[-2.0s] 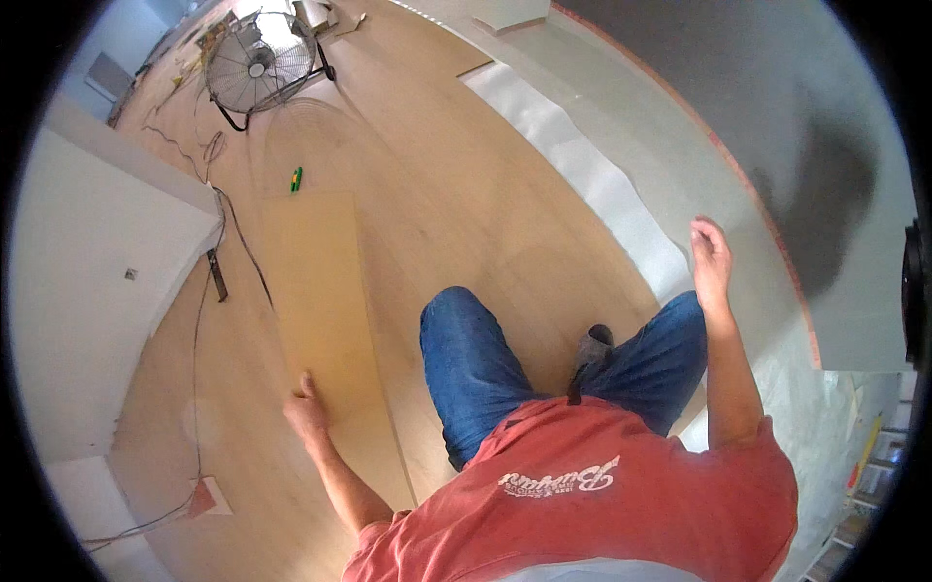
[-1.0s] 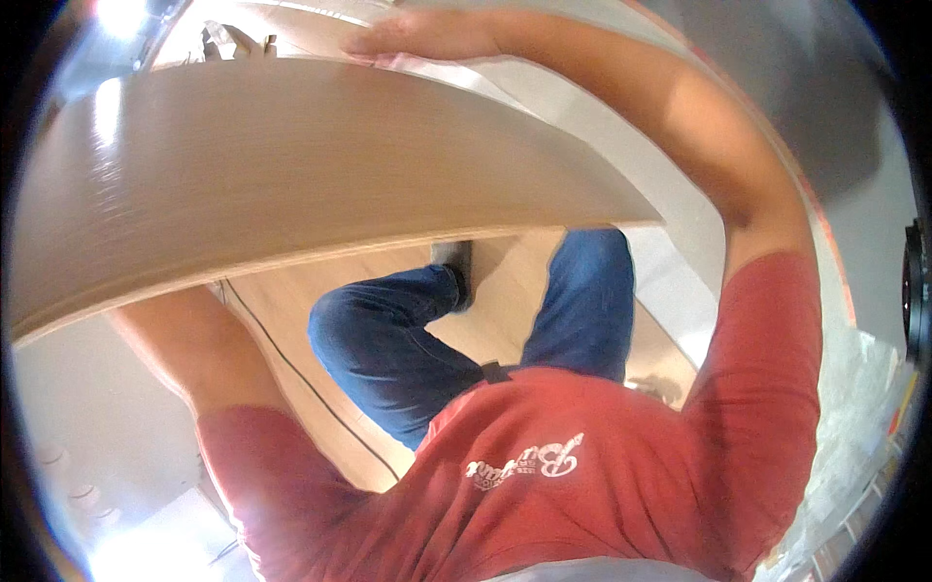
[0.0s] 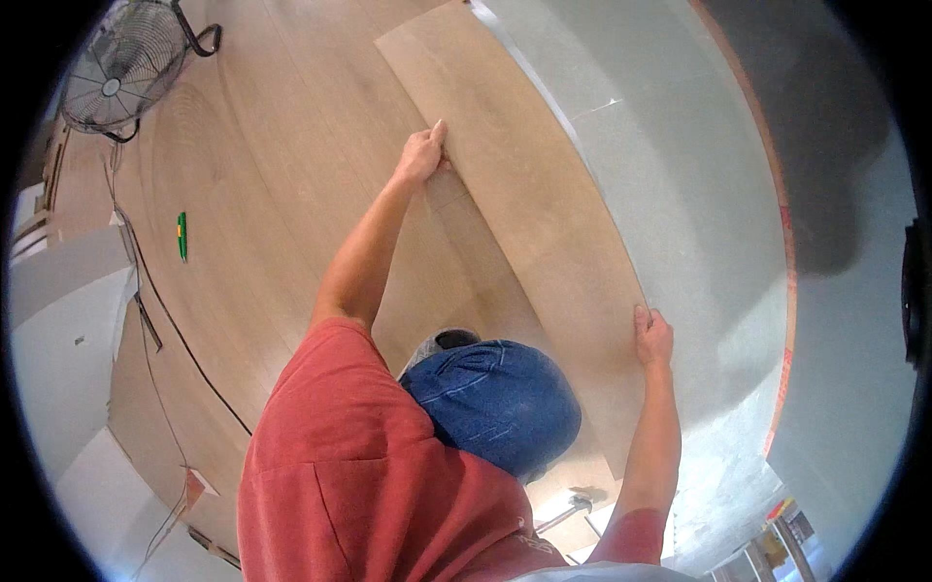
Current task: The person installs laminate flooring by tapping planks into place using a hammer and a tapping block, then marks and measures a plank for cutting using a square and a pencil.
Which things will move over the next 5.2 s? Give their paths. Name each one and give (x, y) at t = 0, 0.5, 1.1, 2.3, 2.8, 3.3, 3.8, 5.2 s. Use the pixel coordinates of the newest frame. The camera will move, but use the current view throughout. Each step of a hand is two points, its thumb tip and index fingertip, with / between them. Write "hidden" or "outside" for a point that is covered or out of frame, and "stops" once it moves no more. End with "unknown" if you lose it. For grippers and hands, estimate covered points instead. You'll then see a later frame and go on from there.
long laminate plank: (539, 218) (539, 205) (589, 251) (583, 283) (642, 321) (596, 276) (602, 289) (581, 270)
left hand: (441, 122)/(449, 147) (452, 122)/(454, 148) (590, 175)/(582, 163) (577, 160)/(553, 154) (570, 162)/(552, 157) (587, 168)/(566, 158) (595, 170)/(571, 162) (632, 194)/(614, 195)
right hand: (637, 307)/(647, 326) (644, 299)/(654, 317) (627, 301)/(636, 313) (706, 323)/(701, 325) (613, 403)/(624, 418) (638, 417)/(633, 424) (644, 413)/(640, 425) (639, 424)/(644, 429)

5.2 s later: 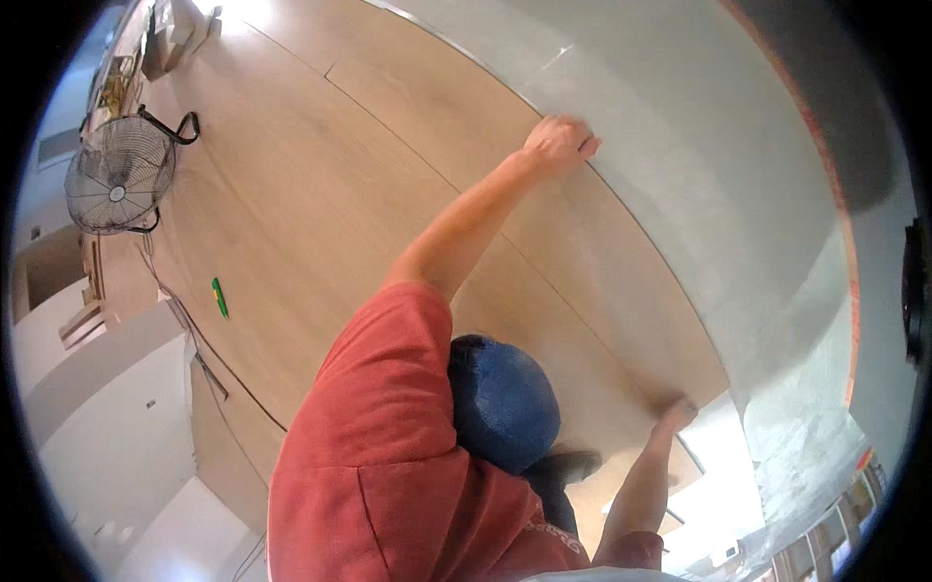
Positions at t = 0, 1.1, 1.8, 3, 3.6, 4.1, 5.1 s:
long laminate plank: (561, 233) (742, 512) (742, 512) hidden hidden hidden hidden
claw hammer with brown handle: hidden (652, 500) (580, 539) outside outside outside outside
white tapping block: (620, 486) (620, 486) (570, 511) outside hidden hidden hidden
left hand: (585, 131)/(570, 139) (505, 491)/(483, 478) (512, 491)/(499, 486) (699, 566)/(701, 558) outside outside outside
right hand: (689, 391)/(697, 396) (632, 492)/(635, 490) (553, 506)/(552, 512) outside outside outside outside

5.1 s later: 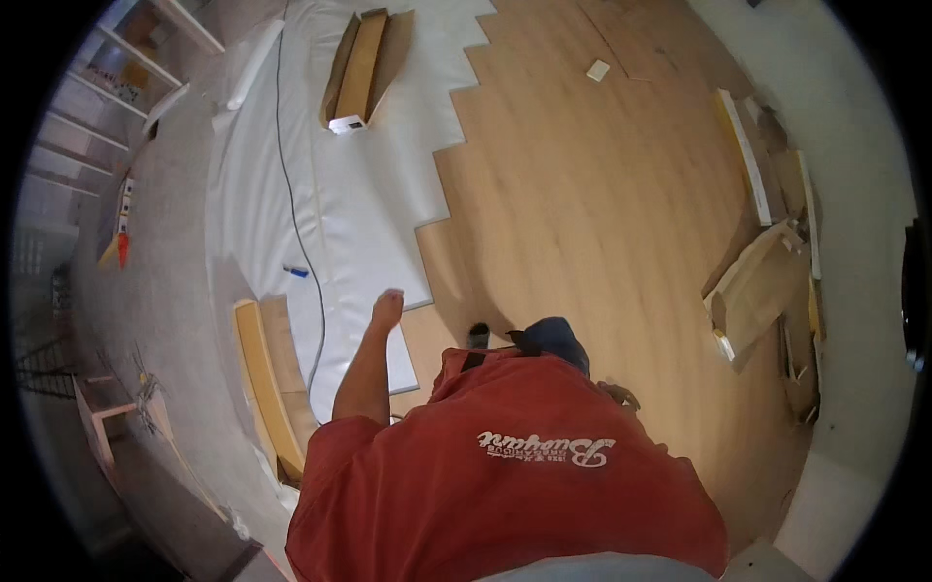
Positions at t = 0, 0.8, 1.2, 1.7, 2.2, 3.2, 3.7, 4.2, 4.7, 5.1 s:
claw hammer with brown handle: (620, 397) (641, 110) (613, 36) outside outside outside outside outside outside outside
white tapping block: hidden (641, 111) (600, 29) outside outside outside outside outside outside outside
left hand: (399, 294)/(398, 293) (447, 184)/(448, 186) outside (522, 7)/(522, 10) outside outside outside outside outside outside
right hand: (594, 392)/(603, 383) (621, 115)/(621, 126) (604, 44)/(600, 54) outside/(601, 7) outside outside outside outside outside outside

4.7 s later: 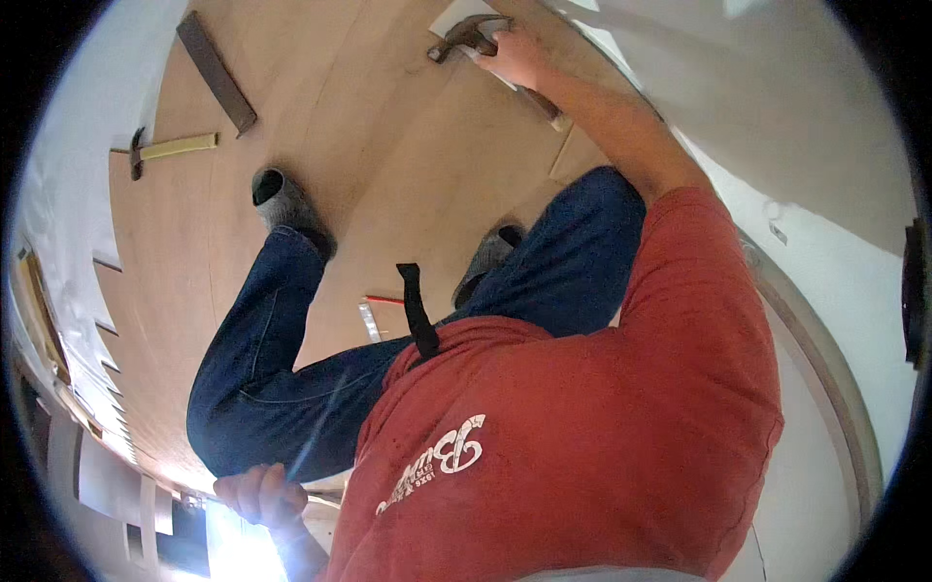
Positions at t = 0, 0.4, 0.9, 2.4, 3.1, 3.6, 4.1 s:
claw hammer with brown handle: (495, 58) (478, 47) stops
red pencil: (384, 300) (384, 300) (384, 300) (353, 310) (267, 119) (390, 39) outside
short laminate offcut: (580, 151) (617, 119) (621, 133) (291, 27) (291, 27) (311, 17) outside
left hand: (272, 477)/(273, 467) (286, 488)/(286, 477) (330, 471)/(321, 471) (383, 296)/(384, 300) (310, 120)/(303, 117) (296, 60)/(283, 42) (290, 47)/(287, 21)
right hand: (478, 56)/(499, 39) (601, 118)/(604, 93) (619, 144)/(619, 139) (516, 19)/(506, 6) (312, 122)/(300, 94) (405, 41)/(421, 34) (384, 12)/outside

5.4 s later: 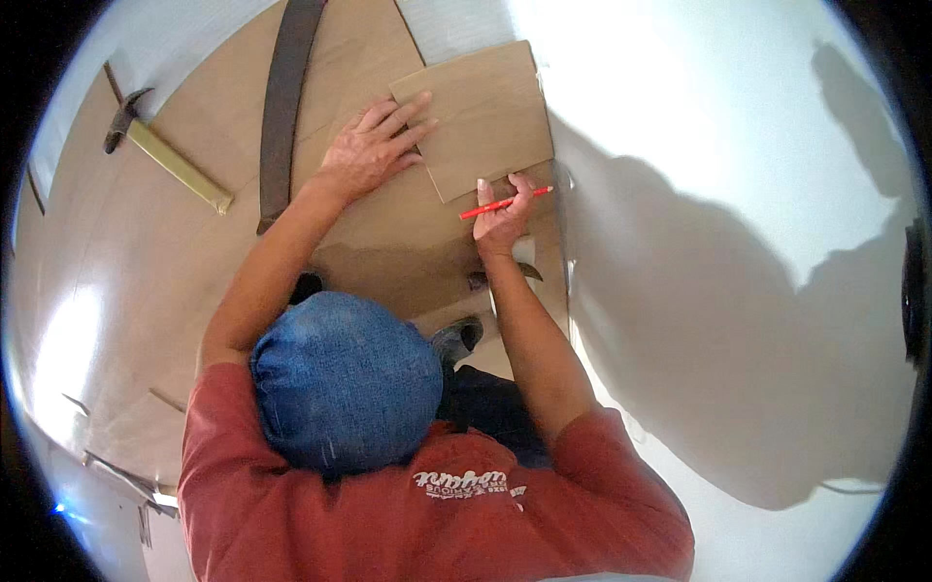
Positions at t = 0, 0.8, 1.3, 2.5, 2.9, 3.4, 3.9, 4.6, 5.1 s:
red pencil: (505, 202) (488, 43) (472, 45) (481, 47) (519, 188) (493, 182) (509, 185) (479, 174) (480, 178)
short laminate offcut: (473, 119) (462, 131) (456, 133) (459, 135) (466, 119) (468, 123) (442, 134) outside outside
left hand: (413, 160)/(431, 121) (408, 157)/(425, 120) (398, 157)/(418, 120) (403, 154)/(420, 118) (404, 151)/(422, 114) (424, 102)/(409, 72) (389, 155)/(396, 123) outside outside
right hand: (479, 184)/(511, 175) (442, 58)/(445, 50) (432, 64)/(437, 59) (434, 68)/(443, 61) (509, 150)/(505, 146) (496, 157)/(508, 154) (492, 159)/(511, 169) (468, 155)/(488, 147) (470, 161)/(488, 153)

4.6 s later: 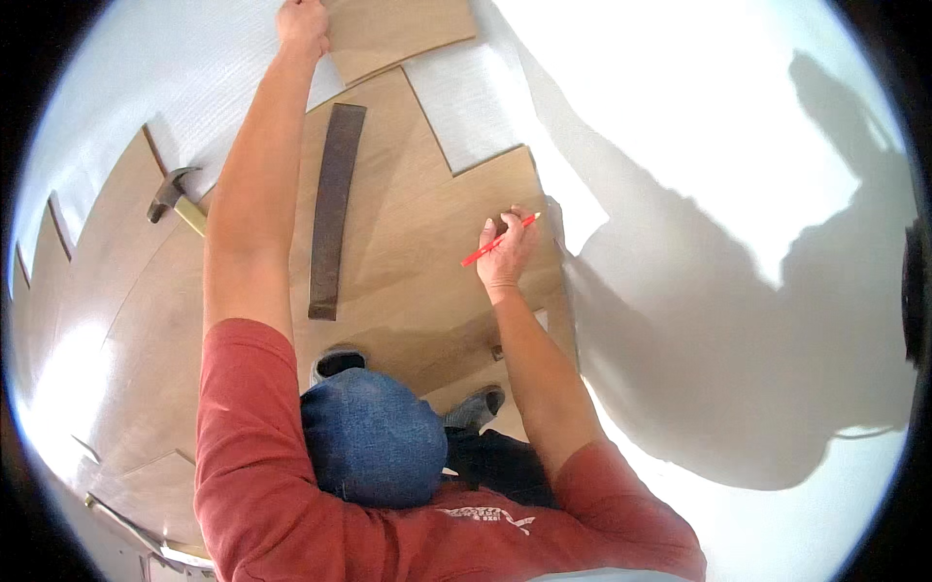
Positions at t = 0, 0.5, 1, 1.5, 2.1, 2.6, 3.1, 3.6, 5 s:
red pencil: (501, 239) (502, 242) (504, 244) (502, 245) (497, 240) (498, 239) (500, 241) (502, 238) (454, 36)
short laminate offcut: (400, 29) (417, 29) (418, 29) (418, 30) (413, 23) (415, 30) (414, 35) (419, 33) (398, 45)
right hand: (489, 222)/(507, 214) (491, 228)/(507, 219) (492, 230)/(508, 220) (490, 231)/(507, 221) (487, 225)/(503, 215) (488, 222)/(503, 214) (489, 225)/(504, 215) (491, 224)/(505, 214) (417, 56)/(417, 55)

